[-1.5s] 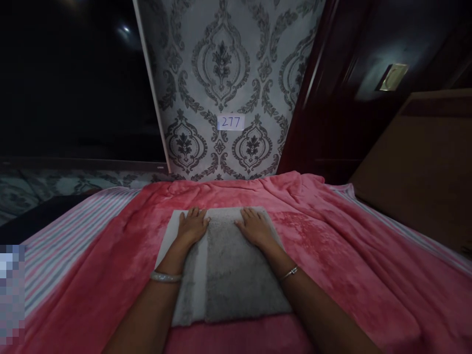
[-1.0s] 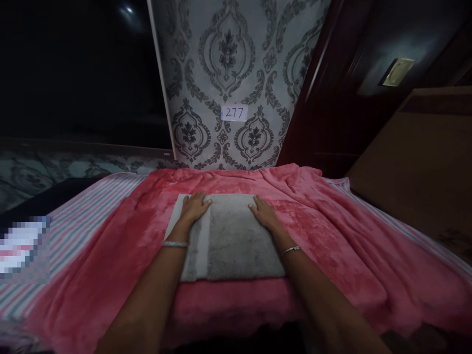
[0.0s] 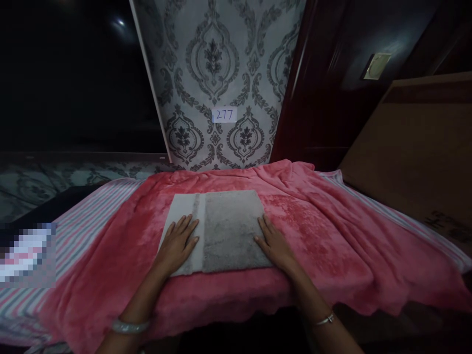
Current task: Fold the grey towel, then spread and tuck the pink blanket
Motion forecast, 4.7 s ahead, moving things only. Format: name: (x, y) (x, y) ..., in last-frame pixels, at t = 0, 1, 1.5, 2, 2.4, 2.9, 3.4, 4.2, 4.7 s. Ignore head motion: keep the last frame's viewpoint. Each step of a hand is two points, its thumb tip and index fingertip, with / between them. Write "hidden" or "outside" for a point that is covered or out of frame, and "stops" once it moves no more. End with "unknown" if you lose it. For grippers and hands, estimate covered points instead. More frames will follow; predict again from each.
left hand: (195, 237)/(197, 222) (185, 239)/(180, 227) (209, 258)/(207, 238) (210, 260)/(207, 239) (194, 229)/(192, 214) unknown
right hand: (254, 237)/(258, 220) (256, 235)/(258, 219) (234, 261)/(232, 239) (262, 260)/(261, 240) (214, 224)/(214, 208) (235, 219)/(239, 206) (244, 219)/(248, 206) (203, 205)/(205, 197) (237, 200)/(242, 194)

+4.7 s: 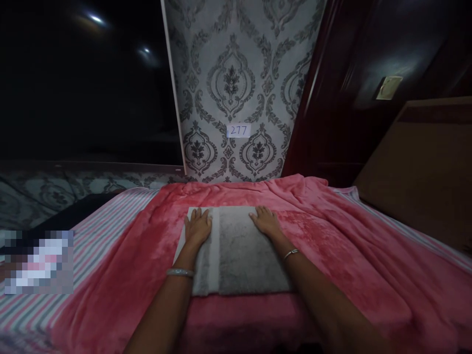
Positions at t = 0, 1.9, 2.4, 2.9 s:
grey striped towel: (232, 247) (232, 247) (233, 245) (234, 215)
left hand: (209, 218)/(207, 211) (192, 241)/(191, 228) (187, 229)/(187, 224) (183, 243)/(187, 226)
right hand: (251, 214)/(256, 208) (267, 268)/(270, 247) (278, 238)/(278, 225) (287, 247)/(279, 227)

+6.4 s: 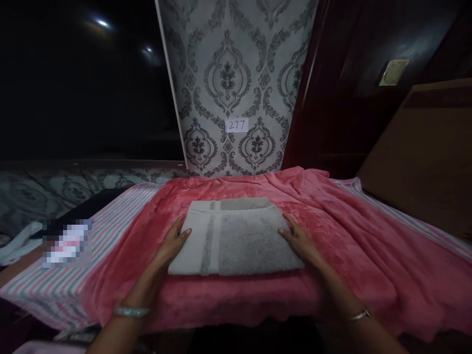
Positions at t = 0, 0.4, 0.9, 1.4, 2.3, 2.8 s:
left hand: (194, 228)/(187, 218) (201, 228)/(203, 216) (218, 236)/(217, 221) (219, 235)/(218, 220) (198, 232)/(194, 220) (215, 232)/(214, 218)
right hand: (277, 230)/(278, 214) (257, 227)/(255, 211) (242, 233)/(245, 218) (266, 229)/(269, 215) (267, 229)/(270, 217) (249, 241)/(247, 225)

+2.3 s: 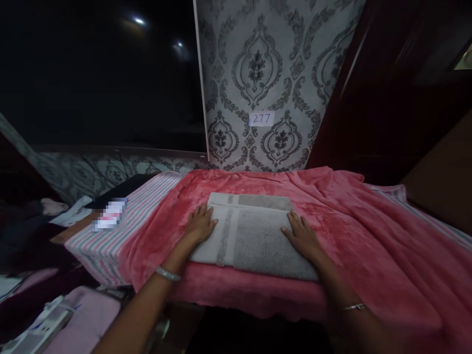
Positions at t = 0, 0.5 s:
left hand: (215, 220)/(212, 209) (231, 222)/(231, 209)
right hand: (284, 227)/(288, 216) (264, 236)/(263, 220)

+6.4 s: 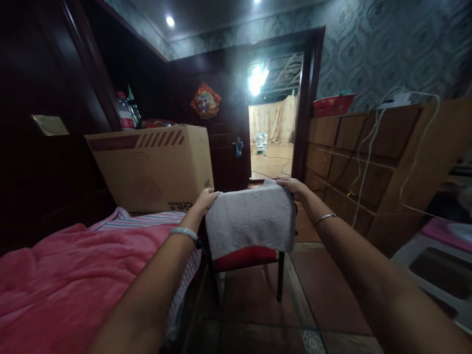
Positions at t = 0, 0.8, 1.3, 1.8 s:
right hand: (271, 181)/(274, 183) (274, 174)/(272, 174) (281, 186)/(280, 186) (279, 185)/(277, 184)

